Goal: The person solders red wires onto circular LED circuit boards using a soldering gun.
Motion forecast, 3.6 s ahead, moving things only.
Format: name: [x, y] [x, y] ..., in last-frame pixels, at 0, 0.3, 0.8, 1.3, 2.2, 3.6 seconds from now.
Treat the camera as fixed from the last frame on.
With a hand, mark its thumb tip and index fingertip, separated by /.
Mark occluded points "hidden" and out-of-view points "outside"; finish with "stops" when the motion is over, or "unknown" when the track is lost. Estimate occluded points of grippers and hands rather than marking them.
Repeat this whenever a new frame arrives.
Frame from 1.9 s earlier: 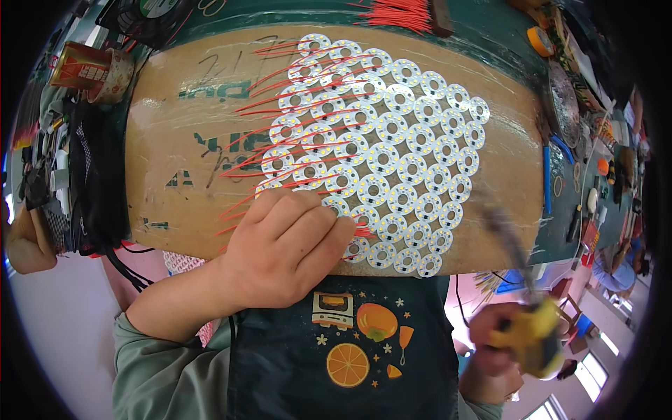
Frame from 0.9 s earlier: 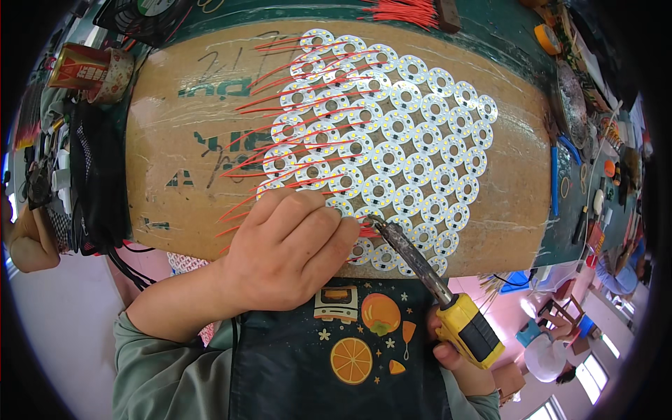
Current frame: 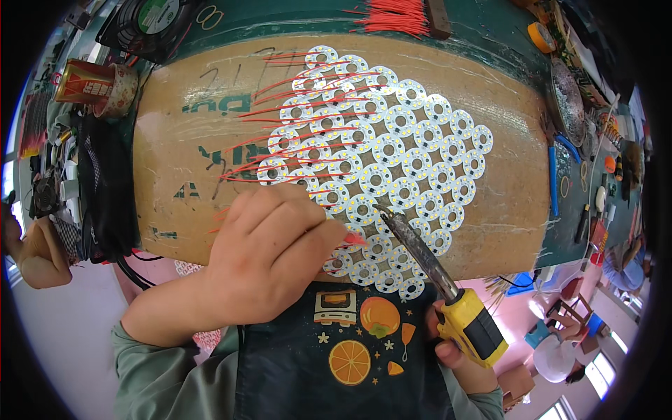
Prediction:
yellow soldering gun: [461, 309] [461, 307] [460, 305] [463, 311] [457, 314] [468, 289]
small bunch of red wires: [352, 239] [359, 215] [363, 215] [362, 220] [367, 227] [375, 187]
left hand: [314, 256]/[334, 224] [321, 234]/[347, 208] [324, 237]/[350, 208] [323, 233]/[347, 208] [330, 253]/[352, 220] [338, 210]/[361, 184]
right hand: [426, 348]/[432, 332] [426, 348]/[432, 335] [425, 345]/[427, 328] [433, 356]/[437, 338] [423, 355]/[423, 321] [433, 335]/[440, 321]

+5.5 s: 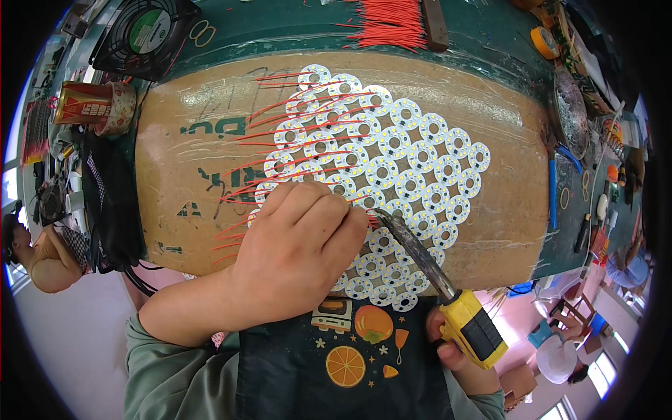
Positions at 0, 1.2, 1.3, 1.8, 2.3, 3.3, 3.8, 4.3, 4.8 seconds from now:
yellow soldering gun: [461, 309] [483, 289] [485, 286] [480, 281] [479, 277] [482, 286] [486, 287] [496, 259] [487, 248]
small bunch of red wires: [372, 220] [379, 192] [382, 184] [381, 177] [380, 177] [387, 191] [387, 191] [393, 169] [393, 144]
left hand: [337, 241]/[360, 215] [335, 207]/[364, 189] [339, 198]/[367, 180] [338, 197]/[369, 176] [339, 194]/[367, 177] [350, 209]/[373, 187] [352, 206]/[371, 187] [357, 177]/[375, 166] [358, 160]/[380, 147]
right hand: [428, 350]/[436, 335] [439, 355]/[444, 320] [440, 349]/[444, 320] [440, 338]/[445, 320] [438, 335]/[443, 317] [448, 341]/[448, 323] [455, 345]/[452, 316] [465, 330]/[457, 294] [450, 312]/[448, 289]

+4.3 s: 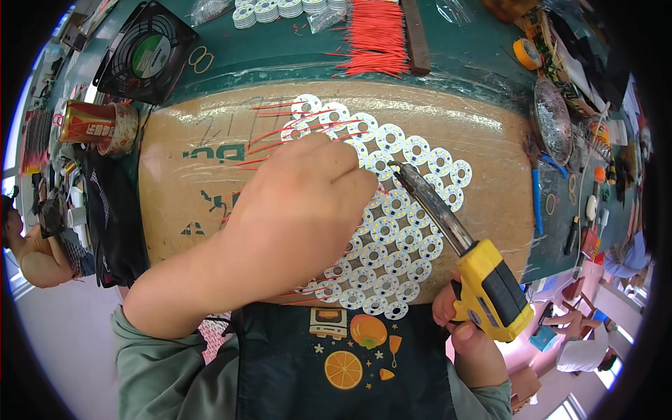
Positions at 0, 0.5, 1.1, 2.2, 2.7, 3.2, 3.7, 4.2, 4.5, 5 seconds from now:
yellow soldering gun: [481, 267] [472, 257] [469, 256] [469, 270] [483, 264] [477, 239] [470, 239] [472, 239] [479, 238] [464, 234]
small bunch of red wires: [379, 189] [379, 166] [379, 166] [381, 177] [380, 177] hidden hidden hidden hidden hidden
left hand: [347, 197]/[362, 188] [348, 182]/[368, 169] [346, 181]/[366, 168] [347, 191]/[369, 179] [351, 189]/[371, 177] [371, 156]/[385, 147] [365, 161]/[382, 149] [363, 156]/[380, 149] stops
right hand: [453, 333]/[446, 301] [439, 318]/[437, 296] [432, 314]/[436, 302] [437, 324]/[440, 307] [456, 327]/[448, 308] [453, 304]/[450, 280] [441, 307]/[444, 255] [450, 309]/[446, 254] [449, 311]/[450, 244] [449, 303]/[444, 250]

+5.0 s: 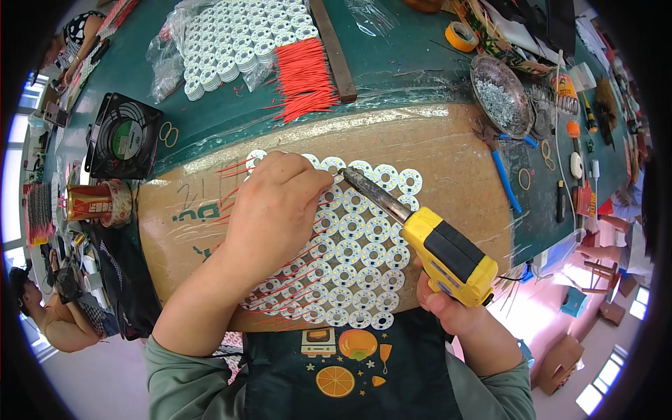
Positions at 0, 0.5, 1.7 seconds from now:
yellow soldering gun: [430, 236] [448, 232] [412, 216]
left hand: [320, 190]/[326, 181] [321, 189]/[326, 180] [276, 83]/[275, 81]
right hand: [424, 306]/[418, 256] [436, 308]/[426, 243] [405, 279]/[398, 240]

